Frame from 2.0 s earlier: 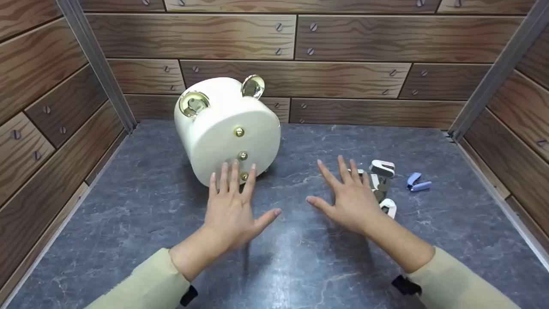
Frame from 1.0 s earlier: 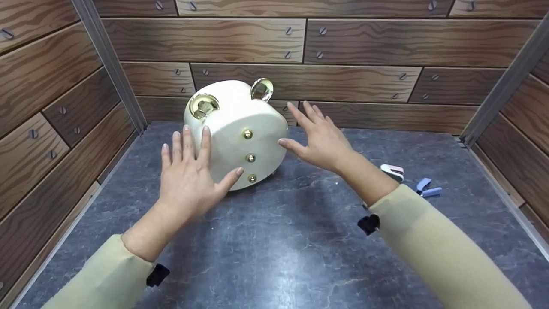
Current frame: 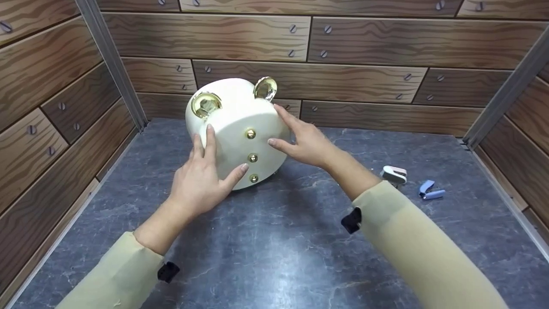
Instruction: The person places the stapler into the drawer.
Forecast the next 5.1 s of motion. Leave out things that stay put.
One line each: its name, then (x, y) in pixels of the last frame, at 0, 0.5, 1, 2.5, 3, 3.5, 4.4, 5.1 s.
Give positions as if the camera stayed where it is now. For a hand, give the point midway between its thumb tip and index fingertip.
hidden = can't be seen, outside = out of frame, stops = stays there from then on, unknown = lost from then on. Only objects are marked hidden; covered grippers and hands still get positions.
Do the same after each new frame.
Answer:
cream bear-shaped organizer with gold ears: (238, 134) (240, 134) (257, 134) (307, 132) stops
cream drawer with gold knob: (249, 132) (249, 132) (264, 133) (312, 133) stops
left hand: (236, 149) (238, 150) (250, 146) (296, 139) (296, 139) (297, 100) (306, 100) (308, 106)
right hand: (280, 128) (282, 129) (297, 132) (344, 138) (345, 138) (346, 139) (346, 139) (321, 146)

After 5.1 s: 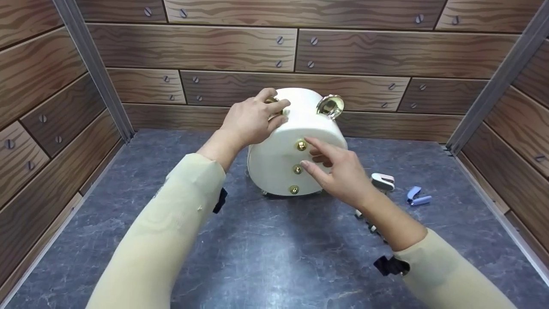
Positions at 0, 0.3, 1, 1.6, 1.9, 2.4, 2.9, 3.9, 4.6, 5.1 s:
cream drawer with gold knob: (301, 143) (301, 143) (300, 145) (301, 151) (301, 153) (300, 154) (302, 162) (305, 169) stops
right hand: (309, 155) (303, 154) (303, 155) (303, 164) (304, 167) (304, 166) (307, 182) (314, 196) (314, 198) (323, 200)

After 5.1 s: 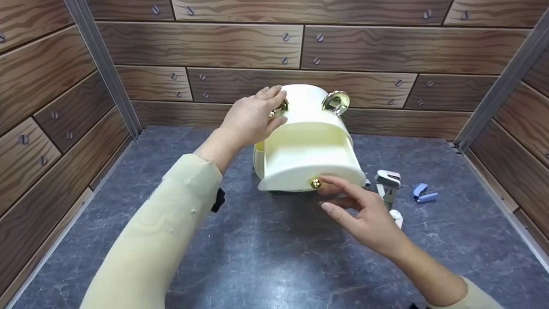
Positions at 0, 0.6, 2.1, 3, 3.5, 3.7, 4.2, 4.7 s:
small blue stapler: (423, 194) hidden (420, 196) (421, 198) (420, 199) (421, 199) (424, 187) (394, 151)
right hand: (328, 195) (403, 175) (430, 190) (424, 199) (425, 201) (423, 201) (429, 190) (401, 157)

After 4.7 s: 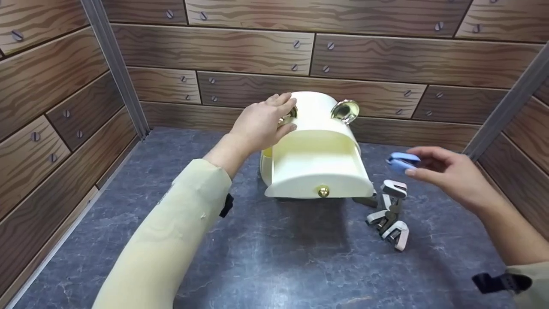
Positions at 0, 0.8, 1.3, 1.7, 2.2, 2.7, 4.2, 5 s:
small blue stapler: (403, 162) (330, 148) (300, 155) (290, 163) (287, 169) (286, 174) stops
right hand: (410, 168) (338, 152) (309, 158) (297, 165) (296, 169) (305, 153) (414, 206) (404, 232)

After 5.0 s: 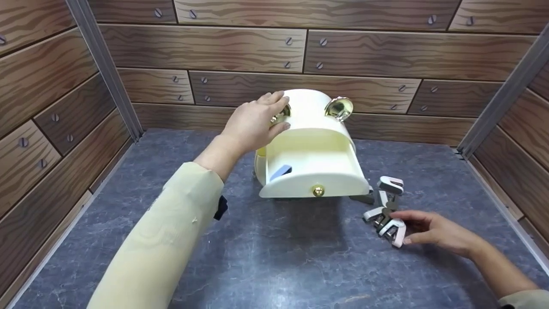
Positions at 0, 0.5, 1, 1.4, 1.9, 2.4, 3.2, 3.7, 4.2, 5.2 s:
small pink and white stapler: (394, 232) (392, 234) (390, 233) (386, 230) (385, 230) (385, 233) (397, 183) (348, 146) (317, 157) (316, 164)
right hand: (401, 228) (399, 232) (399, 231) (396, 227) (387, 227) (390, 226) (409, 177) (358, 138) (322, 151) (320, 164)

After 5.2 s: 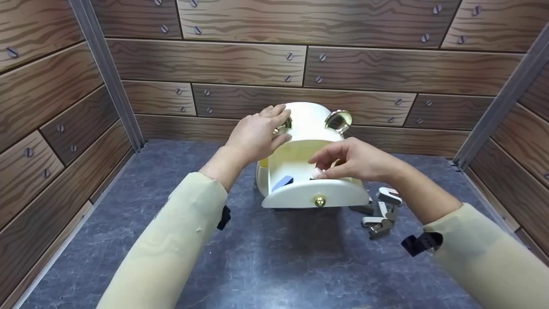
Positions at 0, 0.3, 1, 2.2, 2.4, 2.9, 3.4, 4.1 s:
right hand: (321, 175) (317, 177) (348, 151) (414, 195) (410, 194) (400, 192) (401, 197) (392, 193)

